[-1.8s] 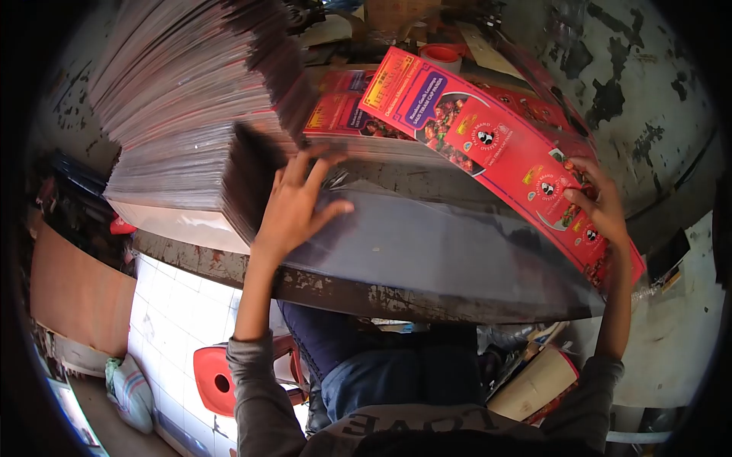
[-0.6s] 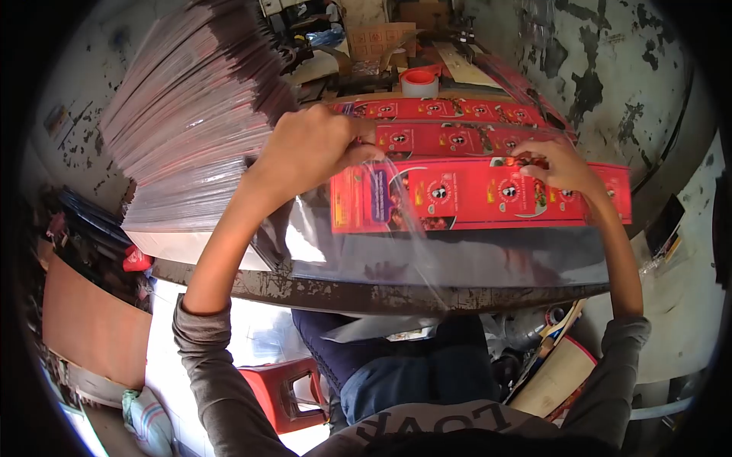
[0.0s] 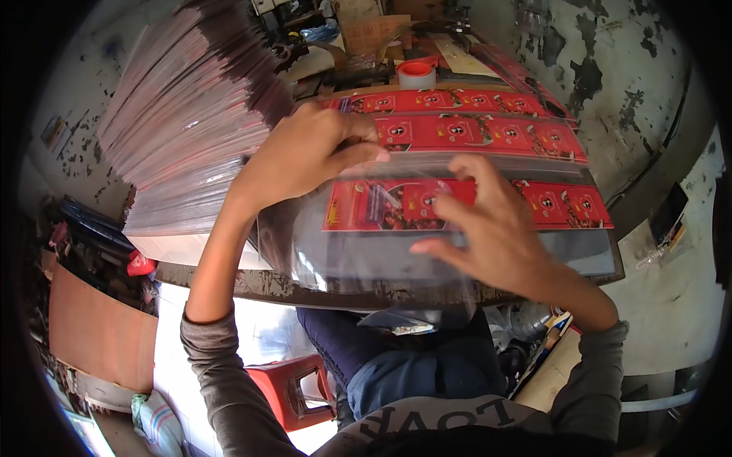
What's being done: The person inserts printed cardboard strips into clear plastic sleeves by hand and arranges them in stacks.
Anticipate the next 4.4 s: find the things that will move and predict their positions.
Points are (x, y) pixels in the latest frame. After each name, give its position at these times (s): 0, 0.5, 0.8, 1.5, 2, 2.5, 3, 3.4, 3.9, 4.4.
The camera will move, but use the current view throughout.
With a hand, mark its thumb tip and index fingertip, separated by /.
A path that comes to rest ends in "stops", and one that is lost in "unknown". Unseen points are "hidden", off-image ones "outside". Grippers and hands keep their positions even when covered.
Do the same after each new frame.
clear plastic sleeve: (383, 246) (473, 217) (461, 233) (456, 218) (461, 220) (463, 220) (462, 237) (448, 282) (523, 292) (502, 272)
left hand: (378, 148)/(360, 149) (392, 215)/(392, 190) (398, 265)/(399, 240) (393, 248)/(399, 242) (391, 234)/(396, 224) (391, 221)/(389, 214) (342, 246)/(350, 232) (328, 243)/(312, 223) (463, 387)/(468, 335) (469, 365)/(470, 309)
right hand: (422, 239)/(445, 212) (567, 192)/(562, 180) (466, 280)/(466, 266) (422, 247)/(417, 217) (424, 288)/(417, 262) (414, 294)/(414, 261) (496, 265)/(499, 235) (551, 230)/(547, 221) (503, 245)/(508, 248) (474, 238)/(488, 240)

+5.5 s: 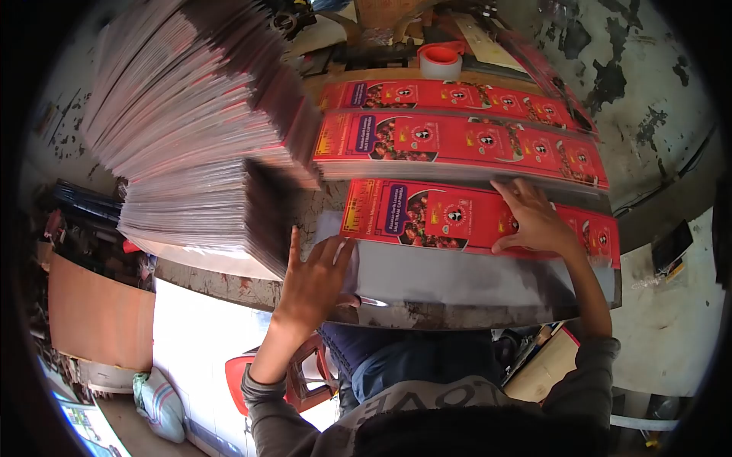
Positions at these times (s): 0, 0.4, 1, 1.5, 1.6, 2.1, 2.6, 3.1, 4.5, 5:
red printed cardboard strip: (486, 221) (516, 213) (486, 61) (459, 88) (480, 152) (487, 205) (461, 210) (468, 213) (470, 227) (467, 239)
clear plastic sleeve: (475, 280) (464, 271) (472, 274) (459, 268) (459, 263) (458, 267) (444, 272) (439, 273) (429, 272) (425, 278)
left hand: (353, 304)/(350, 243) (343, 272)/(348, 251) (378, 267)/(385, 275) (351, 242)/(362, 233) (342, 228)/(348, 219) (351, 256)/(337, 225) (344, 233)/(354, 245) (328, 225)/(346, 243) (317, 215)/(338, 226) (335, 226)/(340, 225)
right hand: (494, 253)/(498, 187) (543, 224)/(546, 186) outside (490, 89)/(480, 53) (522, 161)/(515, 121) (518, 204)/(512, 174) (485, 204)/(482, 172) (494, 212)/(491, 179) (506, 228)/(501, 195) (483, 235)/(472, 194)

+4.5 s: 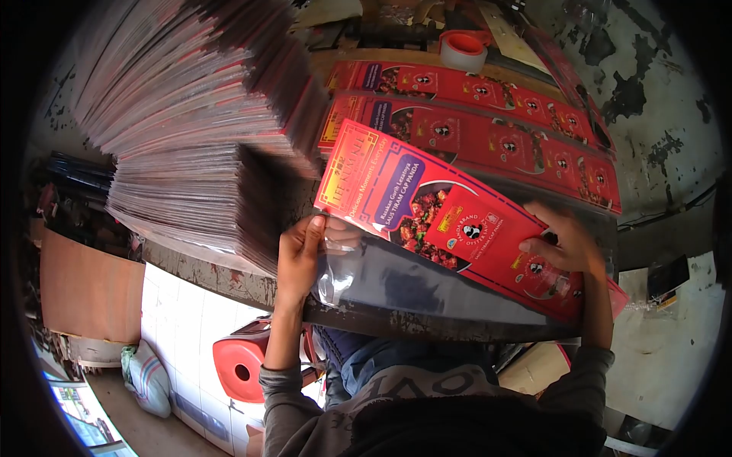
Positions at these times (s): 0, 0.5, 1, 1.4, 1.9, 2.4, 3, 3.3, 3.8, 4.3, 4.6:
red printed cardboard strip: (480, 238) (476, 249) (476, 238) (475, 242) (472, 255) (484, 247) (490, 237) (486, 240) (494, 252) (486, 272) (478, 261)
clear plastic sleeve: (435, 286) (430, 290) (431, 287) (427, 288) (424, 297) (442, 294) (456, 287) (469, 262) (486, 267) (486, 276) (477, 263)
left hand: (319, 215)/(340, 226) (337, 227)/(342, 224) (336, 228)/(343, 227) (327, 223)/(339, 225) (330, 228)/(350, 230) (337, 236)/(356, 238) (359, 246)/(367, 253) (349, 245)/(363, 241) (353, 258)/(368, 261) (335, 249)/(349, 249) (310, 224)/(314, 211)
right hand: (521, 250)/(520, 213) (495, 253)/(490, 207) (471, 229)/(478, 171) (473, 233)/(475, 175) (473, 257)/(475, 198) (482, 252)/(474, 191) (454, 209)/(473, 186) (449, 222)/(470, 192) (458, 275)/(467, 210) (445, 267)/(448, 213) (476, 275)/(485, 217)

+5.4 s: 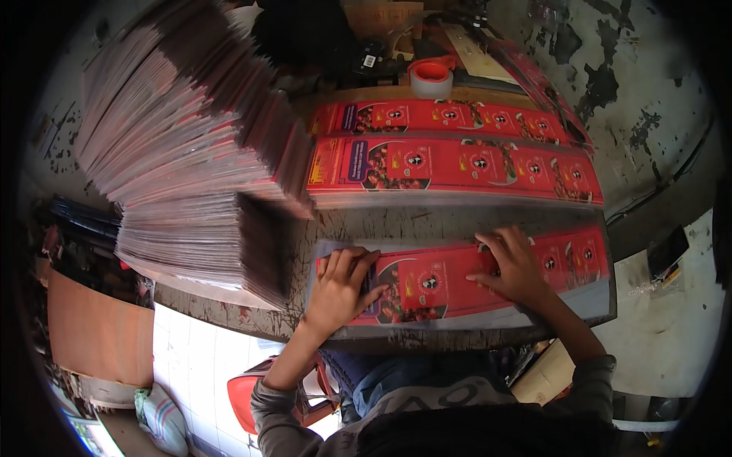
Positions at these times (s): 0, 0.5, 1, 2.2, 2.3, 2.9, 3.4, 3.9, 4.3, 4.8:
red printed cardboard strip: (463, 280) (466, 286) (466, 292) (465, 192) (465, 210) (446, 229) stops
clear plastic sleeve: (463, 280) (466, 286) (466, 292) (465, 192) (465, 210) (446, 229) stops
left hand: (384, 288)/(375, 253) (379, 282)/(369, 262) (371, 271)/(364, 264) (393, 199)/(375, 167) (392, 198)/(373, 168) (392, 198)/(370, 171) (389, 198)/(371, 165) stops
right hand: (470, 278)/(482, 236) (470, 274)/(484, 248) (481, 256)/(490, 250) (450, 154)/(453, 140) (450, 152)/(454, 136) (474, 183)/(478, 170) (431, 124)/(449, 94) (433, 126)/(447, 93) (435, 127)/(450, 95) (442, 109)/(459, 76)

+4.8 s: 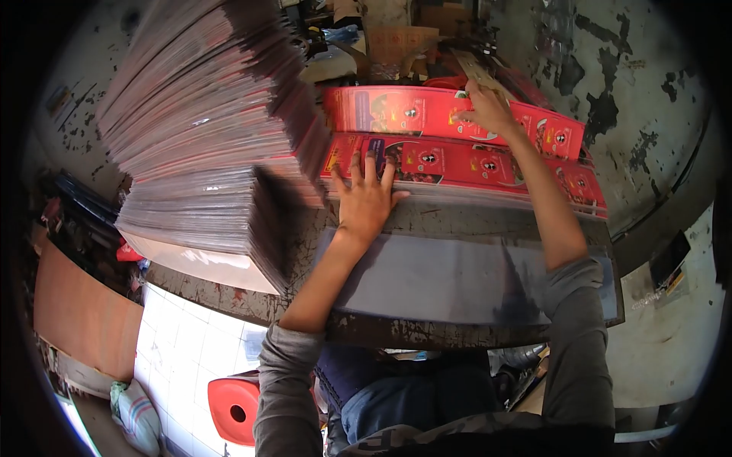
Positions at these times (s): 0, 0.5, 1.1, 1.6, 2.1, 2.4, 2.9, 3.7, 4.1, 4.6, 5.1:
red printed cardboard strip: (455, 114) (495, 125) (529, 228) (535, 167) (500, 79) (440, 69) (427, 97) (485, 215) (481, 209) (473, 203) (470, 207)
clear plastic sleeve: (463, 280) (463, 280) (463, 280) (465, 279) (462, 281) (461, 277) (460, 282) (465, 284) (451, 274) (438, 278) (440, 275)
left hand: (403, 191)/(388, 156) (407, 188)/(386, 155) (396, 273)/(385, 235) (388, 253)/(382, 238) (378, 255)/(385, 247) (382, 256)/(386, 247) (380, 248)/(379, 243) (373, 248)/(351, 240) (347, 216)/(336, 204) (342, 218)/(346, 221) (340, 218)/(346, 220)
right hand: (453, 117)/(468, 89) (522, 125)/(532, 105) (555, 233)/(565, 213) (570, 189)/(575, 172) outside outside (413, 22)/(413, 18) (525, 221)/(530, 194) (518, 218)/(526, 195) (512, 209)/(522, 192) (510, 210)/(517, 191)

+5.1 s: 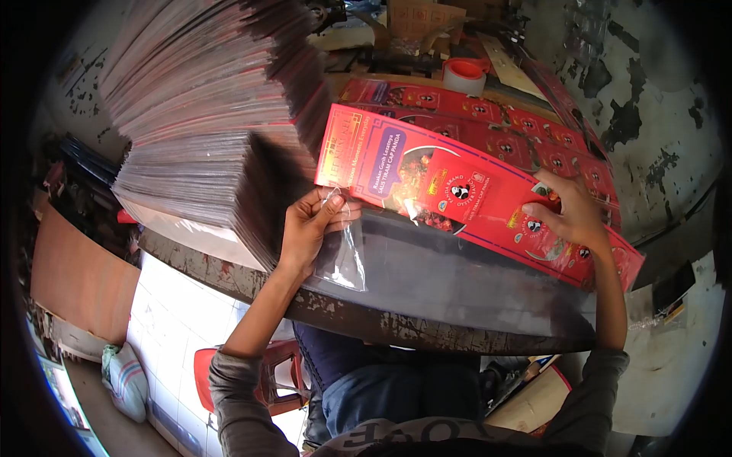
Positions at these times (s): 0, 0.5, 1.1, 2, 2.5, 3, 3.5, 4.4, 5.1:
red printed cardboard strip: (483, 200) (488, 203) (482, 221) (493, 211) (490, 206) (489, 208) (489, 210) (485, 240) (479, 265)
clear plastic sleeve: (440, 268) (443, 267) (444, 272) (447, 262) (444, 257) (443, 258) (443, 258) (477, 248) (476, 269)
left hand: (338, 195)/(345, 198) (330, 192)/(340, 197) (336, 196)/(347, 200) (338, 196)/(349, 201) (335, 195)/(346, 199) (334, 193)/(346, 199) (335, 194)/(346, 200) (331, 197)/(344, 208) (395, 289)/(406, 230)
right hand: (526, 209)/(536, 189) (532, 212)/(537, 184) (447, 185)/(465, 159) (463, 192)/(485, 164) (464, 185)/(491, 165) (463, 189)/(491, 165) (465, 192)/(484, 165) (458, 225)/(464, 193) (498, 300)/(514, 243)

